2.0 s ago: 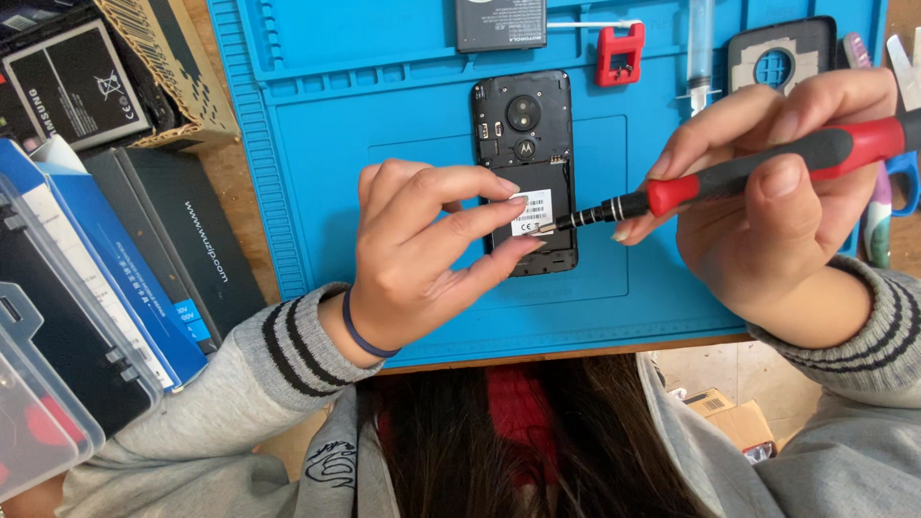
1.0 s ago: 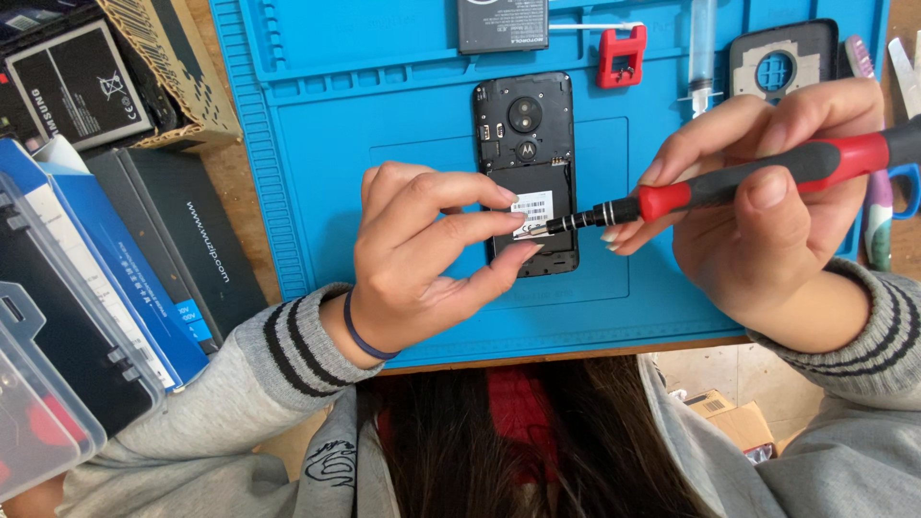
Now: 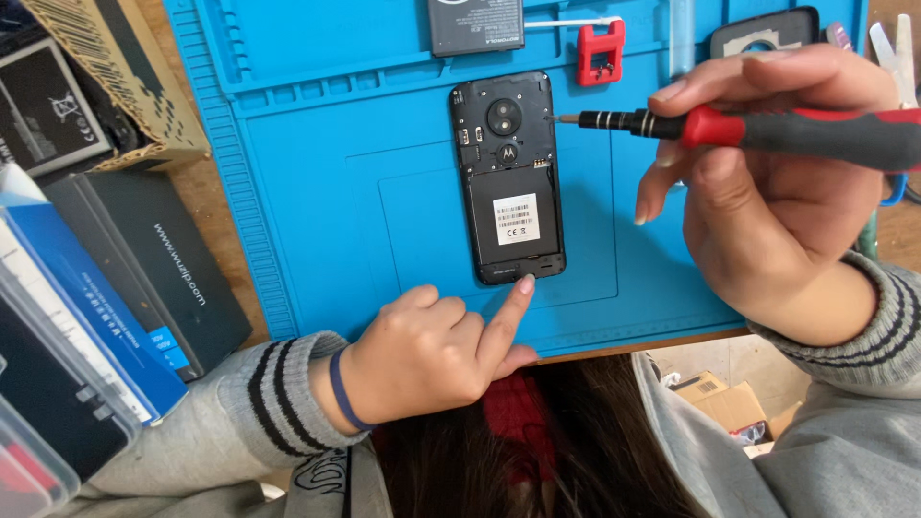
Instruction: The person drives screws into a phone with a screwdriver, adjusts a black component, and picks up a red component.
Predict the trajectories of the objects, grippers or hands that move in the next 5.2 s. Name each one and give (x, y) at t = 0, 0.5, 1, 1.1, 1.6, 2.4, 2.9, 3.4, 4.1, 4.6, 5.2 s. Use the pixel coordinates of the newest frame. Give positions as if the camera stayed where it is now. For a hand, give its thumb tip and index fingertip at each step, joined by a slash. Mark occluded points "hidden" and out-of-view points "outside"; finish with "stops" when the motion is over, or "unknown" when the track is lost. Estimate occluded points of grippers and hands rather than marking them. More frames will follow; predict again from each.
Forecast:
red and black precision screwdriver: (770, 131) (739, 282) (703, 304) (702, 303) (695, 318) (635, 317) (625, 313) (621, 305) (602, 252) (574, 309) (586, 289)
left hand: (538, 350)/(530, 287) (526, 343)/(518, 275) (485, 302)/(517, 279) (476, 301)/(516, 280) (514, 324)/(517, 278) (462, 305)/(491, 286) (465, 303)/(493, 286) (460, 306)/(495, 287) (537, 390)/(590, 290) (559, 337)/(572, 336) (553, 345)/(583, 317)
right hand: (720, 151)/(770, 72) (651, 295)/(674, 266) (619, 301)/(650, 287) (619, 302)/(647, 286) (613, 320)/(642, 300) (581, 345)/(567, 280) (569, 335)/(556, 273) (530, 331)/(535, 276) (542, 272)/(561, 253) (549, 309)/(542, 284) (572, 318)/(557, 279)

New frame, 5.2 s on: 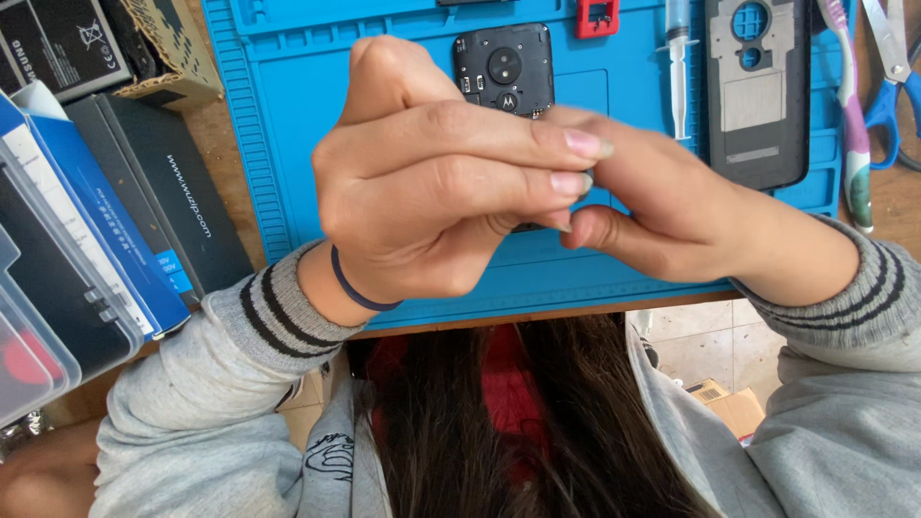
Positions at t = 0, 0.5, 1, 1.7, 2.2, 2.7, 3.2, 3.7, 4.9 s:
red and black precision screwdriver: (584, 181) (594, 199) (598, 218) (596, 209) (610, 229) (605, 228) (601, 229) (593, 235) hidden
left hand: (548, 199)/(578, 185) (551, 187)/(597, 197) (551, 196)/(601, 211) (551, 182)/(592, 199) (549, 204)/(610, 228) (556, 208)/(613, 220) (548, 211)/(606, 223) (550, 214)/(604, 220) (511, 95)/(498, 48)
right hand: (571, 228)/(558, 199) (564, 203)/(566, 205) (547, 245)/(604, 194) (589, 212)/(564, 227) (582, 223)/(570, 208) (557, 236)/(601, 193) (545, 233)/(604, 196) (547, 203)/(589, 201) unknown

